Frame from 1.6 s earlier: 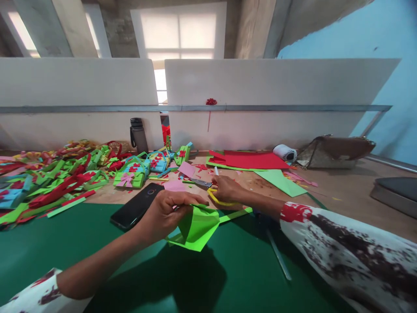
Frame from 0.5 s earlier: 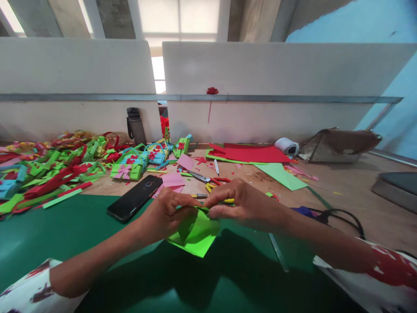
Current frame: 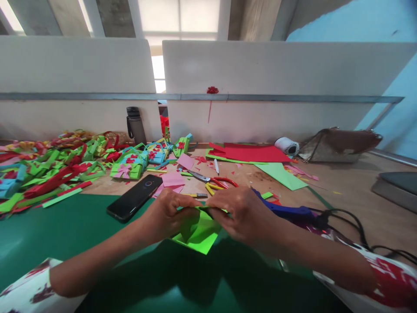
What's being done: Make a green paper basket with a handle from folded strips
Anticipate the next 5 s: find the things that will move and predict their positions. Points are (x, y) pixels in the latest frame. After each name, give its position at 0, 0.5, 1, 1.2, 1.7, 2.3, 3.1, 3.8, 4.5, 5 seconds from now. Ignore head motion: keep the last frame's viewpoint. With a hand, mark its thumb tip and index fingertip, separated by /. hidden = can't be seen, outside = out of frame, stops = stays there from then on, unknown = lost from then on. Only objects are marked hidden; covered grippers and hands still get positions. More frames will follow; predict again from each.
left hand: (196, 209)/(203, 217) (198, 211)/(198, 224) (198, 211)/(200, 224) (199, 212)/(199, 225) (198, 212)/(206, 221) (198, 213)/(205, 221) (198, 213)/(204, 222) (200, 209)/(212, 214) (198, 211)/(199, 226) (201, 213)/(204, 220)

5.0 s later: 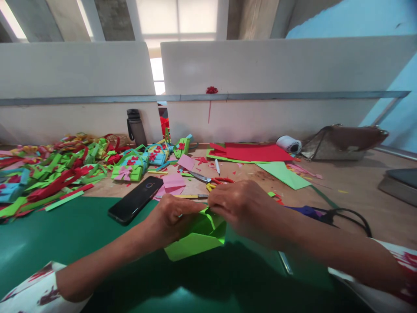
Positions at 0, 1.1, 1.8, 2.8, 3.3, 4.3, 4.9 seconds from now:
green folded paper basket: (198, 236) (202, 235) (201, 231) (194, 209) (197, 211) (209, 229) (213, 221)
left hand: (202, 214)/(205, 222) (199, 212)/(205, 214) (201, 213)/(204, 216) (177, 191)/(182, 188) (187, 197)/(194, 188) (207, 206)/(218, 211) (213, 200)/(224, 204)
right hand: (216, 205)/(218, 215) (217, 210)/(218, 223) (219, 214)/(213, 217) (227, 219)/(213, 213) (224, 207)/(216, 208) (219, 201)/(214, 209) (226, 198)/(223, 206)

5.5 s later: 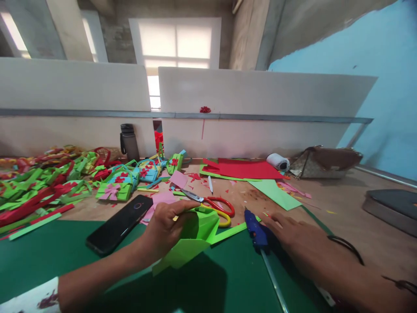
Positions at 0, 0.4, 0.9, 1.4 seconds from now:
green folded paper basket: (192, 237) (190, 229) (205, 249) (212, 256)
blue hot glue gun: (255, 230) (277, 206) (230, 194) (232, 196)
long green paper strip: (233, 231) (236, 219) (255, 289) (255, 289)
left hand: (192, 212)/(202, 212) (187, 208)/(189, 208) (199, 222)/(206, 225) (205, 229)/(214, 229)
right hand: (291, 237)/(261, 222) (280, 217)/(275, 202) (221, 224)/(226, 214) (220, 222)/(224, 212)

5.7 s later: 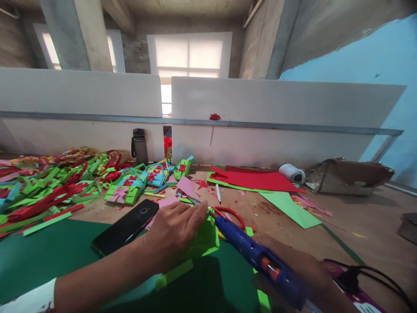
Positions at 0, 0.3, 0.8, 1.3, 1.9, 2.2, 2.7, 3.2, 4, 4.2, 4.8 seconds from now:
green folded paper basket: (203, 237) (205, 236) (200, 245) (197, 245) (197, 246) (197, 246) (197, 246) (196, 246) (197, 244) (198, 243) (205, 248)
blue hot glue gun: (259, 258) (261, 257) (263, 258) (259, 255) (260, 257) (260, 257) (259, 257) (259, 257) (254, 247) (258, 228) (265, 238)
left hand: (197, 220)/(210, 206) (199, 219)/(210, 207) (203, 219)/(219, 213) (199, 218)/(215, 210) (200, 223)/(219, 214) (199, 223)/(221, 215) (201, 224)/(220, 216) (202, 224)/(220, 217) (203, 222)/(220, 216) (203, 218)/(216, 219) (201, 218)/(214, 223)
right hand: (255, 264)/(242, 244) (256, 266)/(240, 242) (258, 265)/(243, 246) (257, 257)/(245, 251) (256, 261)/(248, 259) (257, 261)/(249, 259) (258, 264)/(252, 261) (258, 262)/(251, 260) (257, 258)/(249, 252) (266, 241)/(255, 231) (286, 243)/(264, 222)

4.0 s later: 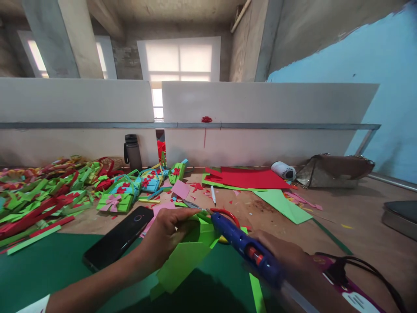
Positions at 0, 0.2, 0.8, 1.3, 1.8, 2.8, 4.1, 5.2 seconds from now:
green folded paper basket: (190, 249) (190, 247) (197, 252) (199, 270) (198, 264) (204, 272) (201, 271) (191, 276)
blue hot glue gun: (246, 246) (249, 227) (257, 235) (271, 240) (289, 246) stops
left hand: (196, 226)/(211, 218) (195, 222)/(208, 221) (191, 222)/(205, 226) (202, 240)/(214, 249) (199, 236)/(207, 251) (203, 242)/(204, 260) (201, 242)/(209, 252) (204, 247)/(202, 259)
right hand: (250, 257)/(243, 251) (258, 239)/(248, 230) (278, 239)/(256, 220) (214, 237)/(212, 248) (212, 237)/(207, 243) (218, 236)/(214, 250) (220, 236)/(215, 246) (221, 241)/(221, 252)

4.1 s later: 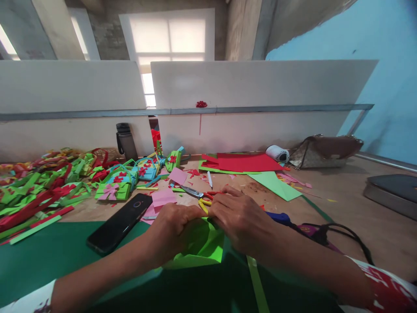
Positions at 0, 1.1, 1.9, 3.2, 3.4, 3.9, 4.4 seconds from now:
green folded paper basket: (199, 244) (190, 249) (193, 230) (192, 206) (199, 203) (199, 233) (189, 236)
blue hot glue gun: (279, 217) (279, 217) (279, 217) (279, 217) (279, 217) (263, 214) (249, 212)
left hand: (199, 220)/(207, 228) (202, 224)/(200, 234) (197, 209)/(198, 215) (198, 206)/(199, 205) (194, 205)/(185, 185) (205, 211)/(209, 216) (198, 216)/(199, 216)
right hand: (216, 214)/(212, 223) (218, 218)/(218, 227) (218, 196)/(211, 200) (215, 209)/(210, 209) (222, 200)/(229, 213) (221, 217)/(236, 228) (254, 217)/(257, 216)

